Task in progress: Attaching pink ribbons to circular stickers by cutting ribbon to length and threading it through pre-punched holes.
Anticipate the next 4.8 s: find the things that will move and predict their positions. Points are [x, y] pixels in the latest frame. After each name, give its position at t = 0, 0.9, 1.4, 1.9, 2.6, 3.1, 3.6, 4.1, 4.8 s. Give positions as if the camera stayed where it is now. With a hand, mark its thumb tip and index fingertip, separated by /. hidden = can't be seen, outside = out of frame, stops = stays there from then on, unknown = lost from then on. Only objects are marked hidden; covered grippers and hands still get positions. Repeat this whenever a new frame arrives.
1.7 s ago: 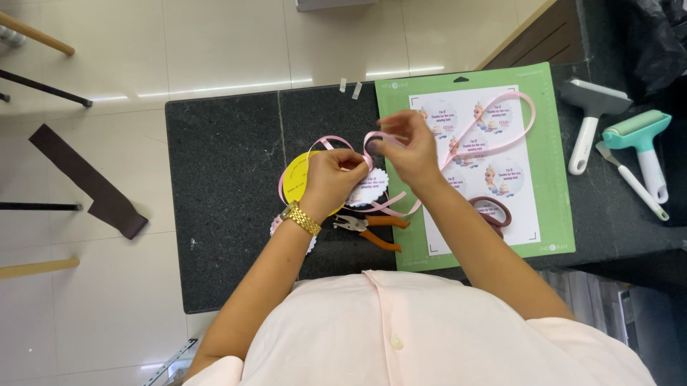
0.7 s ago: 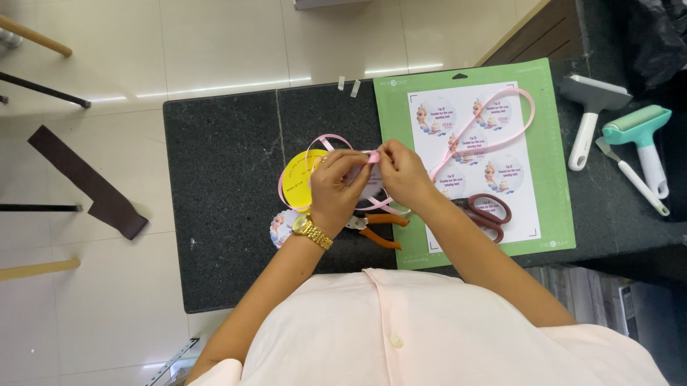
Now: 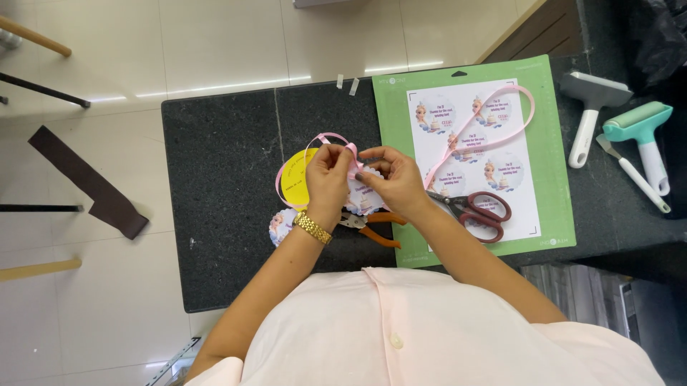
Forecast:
scalloped round printed tag: [365, 192] [368, 196] [366, 195] [373, 186] [371, 180] [367, 173] [367, 178] [369, 181] [365, 189]
short pink ribbon piece: [353, 159] [345, 124] [339, 121] [366, 141] [360, 135] [370, 137] [373, 141] [382, 135] [377, 141]
left hand: [349, 151]/[351, 154] [332, 89]/[337, 98] [324, 78]/[327, 88] [367, 153]/[367, 152] [359, 140]/[363, 139] [368, 155]/[367, 151] [369, 160]/[365, 155] [372, 163]/[367, 155] [365, 176]/[365, 161]
right hand: [356, 178]/[360, 155] [361, 194]/[361, 160] [359, 186]/[357, 160] [368, 182]/[369, 154] [368, 172]/[371, 146] [370, 159]/[374, 149] [383, 147]/[382, 147] [379, 141]/[378, 141] [375, 144]/[376, 146]

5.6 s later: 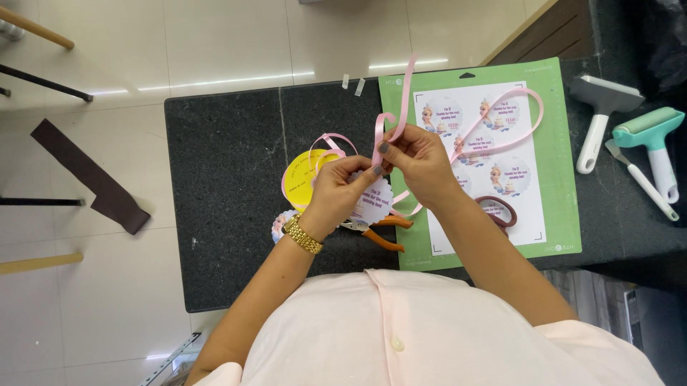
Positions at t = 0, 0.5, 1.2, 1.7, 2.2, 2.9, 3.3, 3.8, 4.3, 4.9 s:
scalloped round printed tag: [369, 198] [375, 185] [380, 192] [367, 179] [346, 147] [352, 144] [354, 142] [340, 138] [374, 182] [365, 178]
short pink ribbon piece: [388, 134] [395, 133] [403, 133] [405, 139] [371, 176] [375, 179] [378, 179] [380, 173] [391, 132] [367, 122]
left hand: [380, 167]/[384, 171] [380, 175]/[381, 167] [381, 179]/[381, 181] [363, 170]/[365, 171] [357, 165]/[357, 160] [360, 157]/[359, 160] [363, 155]/[361, 157] [355, 154]/[352, 157] [380, 181]/[376, 168] [367, 173]/[365, 165]
right hand: [376, 145]/[378, 143] [394, 129]/[394, 130] [405, 122]/[404, 125] [433, 114]/[414, 137] [387, 172]/[380, 158] [380, 174]/[382, 180] [380, 174]/[385, 182] [379, 168]/[374, 185] [400, 117]/[392, 137] [420, 124]/[422, 123]

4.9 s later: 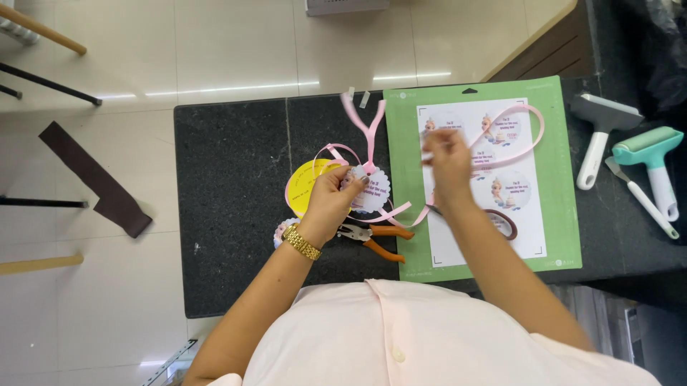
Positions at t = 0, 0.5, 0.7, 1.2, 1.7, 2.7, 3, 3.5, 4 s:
scalloped round printed tag: [366, 189] [375, 196] [372, 197] [364, 207] [359, 204] [368, 203] [367, 204] [370, 211] [369, 217]
short pink ribbon piece: [369, 134] [398, 149] [395, 150] [389, 159] [394, 154] [390, 143] [385, 143] [373, 141] [383, 144]
left hand: [368, 184]/[366, 176] [364, 183]/[371, 184] [365, 183]/[371, 183] [368, 187]/[371, 186] [366, 182]/[368, 183] [372, 186]/[361, 181] [374, 176]/[374, 174] [372, 181]/[373, 183] [374, 189]/[371, 202]
right hand: [422, 137]/[424, 136] [379, 155]/[378, 157] [374, 160]/[375, 162] [378, 194]/[372, 182] [373, 188]/[369, 177] [375, 164]/[374, 161] [371, 169]/[370, 165] [365, 168]/[364, 168] [366, 160]/[371, 170]

